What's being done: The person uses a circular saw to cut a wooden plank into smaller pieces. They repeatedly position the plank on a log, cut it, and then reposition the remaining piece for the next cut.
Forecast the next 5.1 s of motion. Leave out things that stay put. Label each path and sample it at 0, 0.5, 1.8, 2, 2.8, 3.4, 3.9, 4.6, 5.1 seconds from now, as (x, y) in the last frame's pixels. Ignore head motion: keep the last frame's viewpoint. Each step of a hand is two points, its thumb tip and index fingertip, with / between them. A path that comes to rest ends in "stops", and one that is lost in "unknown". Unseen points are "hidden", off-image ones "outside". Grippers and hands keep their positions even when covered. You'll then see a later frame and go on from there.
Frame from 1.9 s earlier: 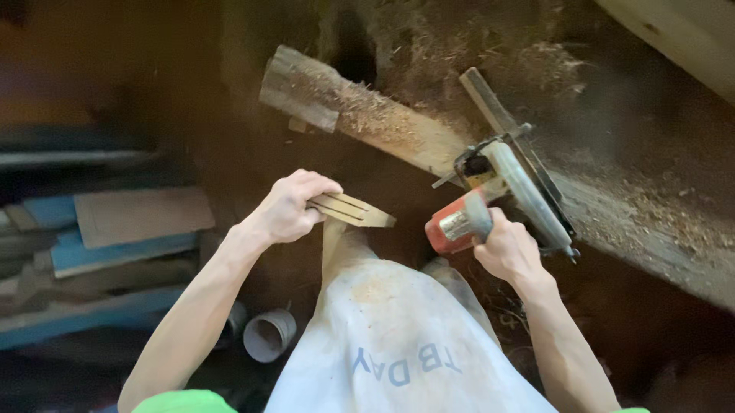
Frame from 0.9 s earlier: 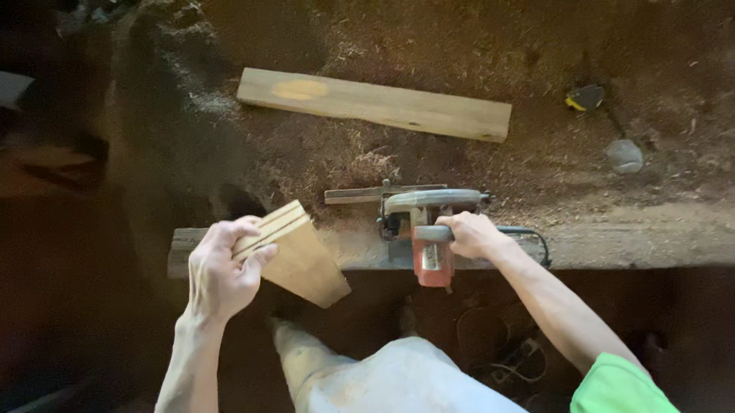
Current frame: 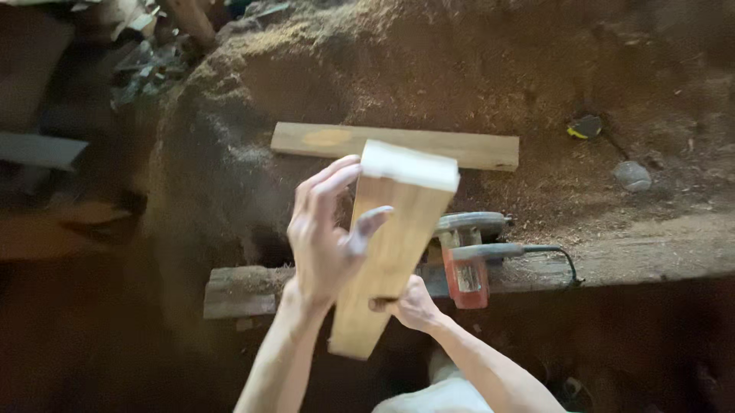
red and silver circular saw: (465, 247) (465, 247) (465, 247) (465, 247) (465, 247) (465, 247) (460, 258) (454, 273) (303, 355)
light wooden plank with two end slots: (385, 247) (465, 60) hidden hidden hidden hidden hidden hidden hidden
light wooden plank with a yellowish patch: (402, 140) (402, 140) (284, 255) (281, 307) (202, 359) (187, 350) (210, 345) (192, 330) (192, 330)
left hand: (387, 211)/(351, 174) (356, 331)/(344, 323) (299, 266)/(313, 274) (288, 317)/(301, 310) (228, 351)/(257, 329) (223, 343)/(221, 335) (218, 346)/(212, 342) (218, 359)/(223, 358) (216, 368)/(212, 357)
right hand: (373, 307)/(371, 288) (447, 114)/(476, 113) (401, 281)/(406, 261) (377, 308)/(381, 286) (234, 349)/(228, 336) (229, 354)/(224, 323) unknown

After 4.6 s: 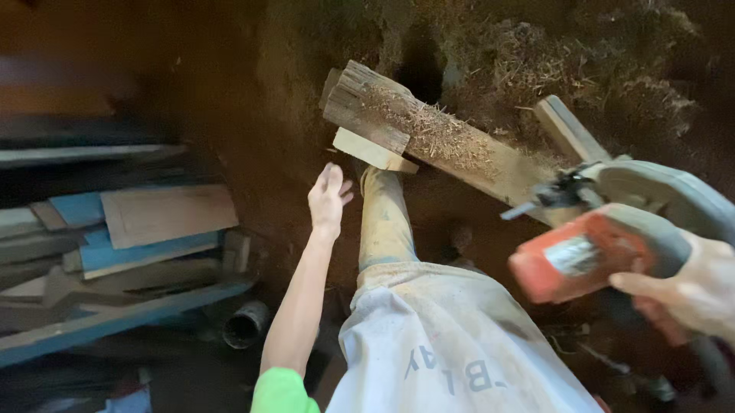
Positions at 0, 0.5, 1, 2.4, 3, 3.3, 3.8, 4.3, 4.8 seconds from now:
red and silver circular saw: (614, 229) (410, 201) (389, 207) (360, 220) (363, 218) (356, 216) stops
left hand: (338, 169)/(332, 163) (337, 180)/(326, 158) (332, 171)/(301, 138) (313, 162)/(304, 154) (310, 159)/(295, 153) (305, 163)/(292, 157) (303, 168)/(290, 161) stops
right hand: (619, 282)/(641, 265) (409, 249)/(401, 220) (376, 237)/(367, 210) (343, 245)/(338, 220) (338, 233)/(335, 213) (333, 233)/(329, 211) (329, 235)/(325, 213) (327, 231)/(323, 209) (325, 239)/(323, 218)

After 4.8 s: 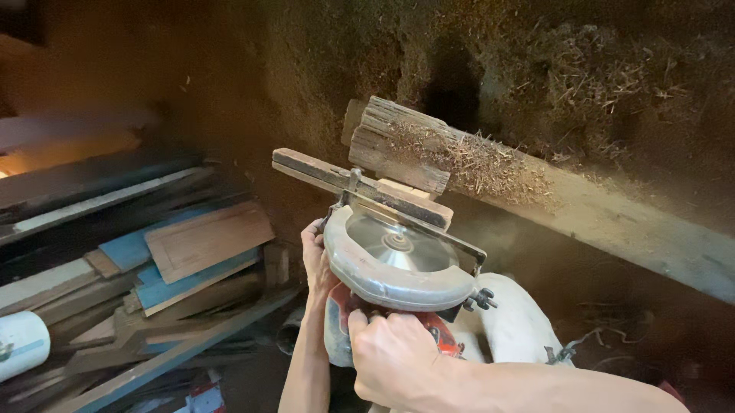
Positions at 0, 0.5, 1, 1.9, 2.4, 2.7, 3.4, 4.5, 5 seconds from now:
red and silver circular saw: (396, 273) (416, 272) (619, 313) (626, 324) (558, 332) (591, 304) (575, 340) (412, 269) (395, 262)
light wooden plank with a yellowish patch: (402, 188) (402, 188) (389, 183) (423, 213) (413, 211) (413, 198) (404, 207) (391, 172) (391, 172)
left hand: (338, 233)/(324, 222) (335, 236)/(323, 210) (396, 208)/(346, 174) (459, 241)/(393, 198) (396, 237)/(351, 203) (406, 196)/(400, 182) (386, 211)/(385, 200) (352, 229)/(339, 207) (335, 229)/(322, 216)
right hand: (373, 363)/(368, 333) (418, 364)/(398, 311) (610, 372)/(621, 350) (602, 377)/(627, 345) (563, 407)/(573, 363) (608, 371)/(624, 353) (555, 402)/(573, 362) (390, 361)/(390, 330) (376, 345)/(376, 317)

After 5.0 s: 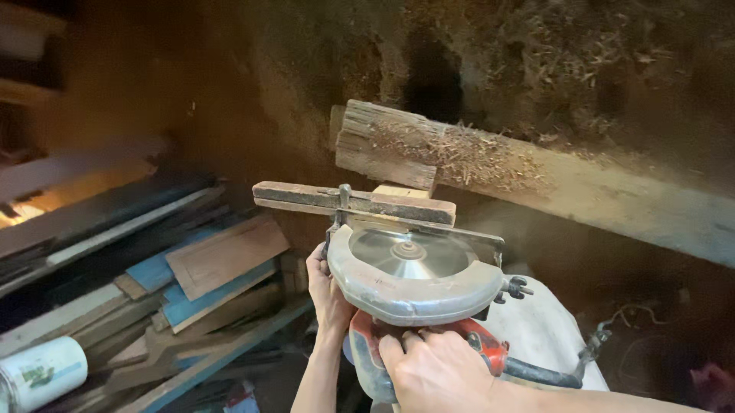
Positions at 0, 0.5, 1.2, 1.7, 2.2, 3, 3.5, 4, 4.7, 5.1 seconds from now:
red and silver circular saw: (411, 287) (414, 289) (411, 283) (403, 277) (398, 276) (397, 260) (388, 256) (384, 256) (390, 263) (563, 314)
light wooden plank with a yellowish patch: (401, 192) (401, 192) (401, 192) (401, 192) (401, 192) (401, 192) (401, 192) (401, 192) (388, 197) (380, 200)
left hand: (344, 256)/(329, 243) (344, 251)/(329, 239) (347, 240)/(331, 231) (342, 238)/(328, 232) (341, 238)/(324, 233) (340, 231)/(321, 226) (336, 227)/(319, 225) (333, 226)/(315, 224) (334, 235)/(318, 230) (394, 223)/(324, 203)
right hand: (403, 383)/(399, 352) (404, 379)/(391, 336) (396, 376)/(388, 344) (388, 380)/(383, 348) (388, 376)/(379, 347) (385, 361)/(381, 332) (384, 351)/(377, 332) (380, 350)/(374, 326) (372, 369)/(373, 340) (592, 394)/(591, 354)

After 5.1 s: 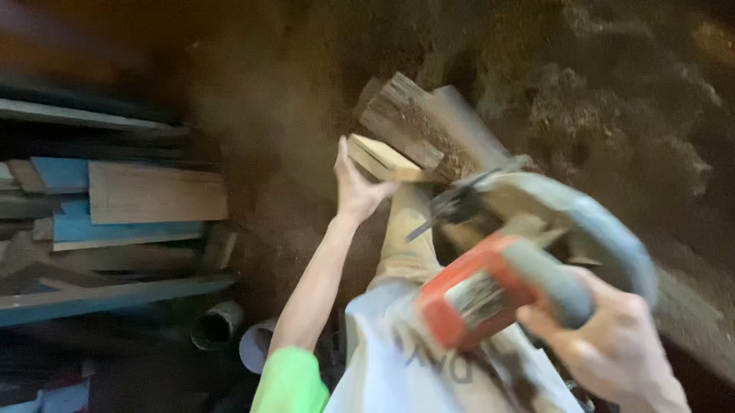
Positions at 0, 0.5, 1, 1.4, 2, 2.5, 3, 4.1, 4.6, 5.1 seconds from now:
red and silver circular saw: (523, 247) (671, 367) (651, 341) (622, 315) (568, 290) (555, 276) (540, 278) (418, 216) (404, 222) (391, 208)
light wooden plank with a yellowish patch: (385, 161) (410, 157) (425, 177) (445, 187) (439, 187) (412, 178) (387, 166) (437, 115) stops
left hand: (390, 182)/(339, 141) (439, 166)/(403, 138) (454, 180)/(420, 161) (461, 187)/(433, 169) (421, 191)/(409, 159) (379, 175)/(396, 149) (359, 155)/(375, 140) (366, 183)/(350, 166) (355, 182)/(338, 162) (341, 176)/(319, 160)
right hand: (526, 314)/(533, 284) (668, 394)/(684, 369) (646, 375)/(660, 350) (602, 358)/(613, 342) (556, 358)/(570, 314) (560, 332)/(574, 304) (543, 344)/(557, 303) (400, 267)/(395, 237) (379, 270)/(379, 248) (369, 258)/(369, 237)

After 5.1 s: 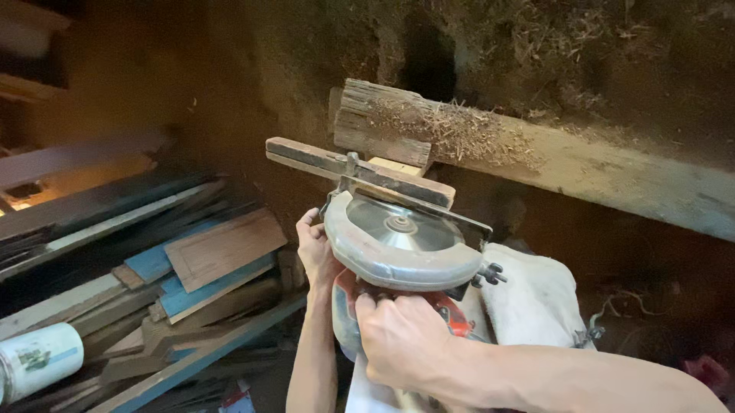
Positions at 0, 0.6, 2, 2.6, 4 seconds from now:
red and silver circular saw: (397, 252) (390, 246) (374, 238) (354, 230) (588, 227)
light wooden plank with a yellowish patch: (395, 168) (395, 168) (395, 168) (395, 168) (406, 196)
left hand: (340, 224)/(314, 213) (333, 220)/(309, 214) (322, 206)/(306, 208) (311, 205)/(294, 205) (384, 163)/(347, 178)
right hand: (383, 347)/(377, 319) (380, 337)/(373, 310) (359, 318)/(354, 297) (341, 309)/(338, 288) (600, 299)/(589, 247)

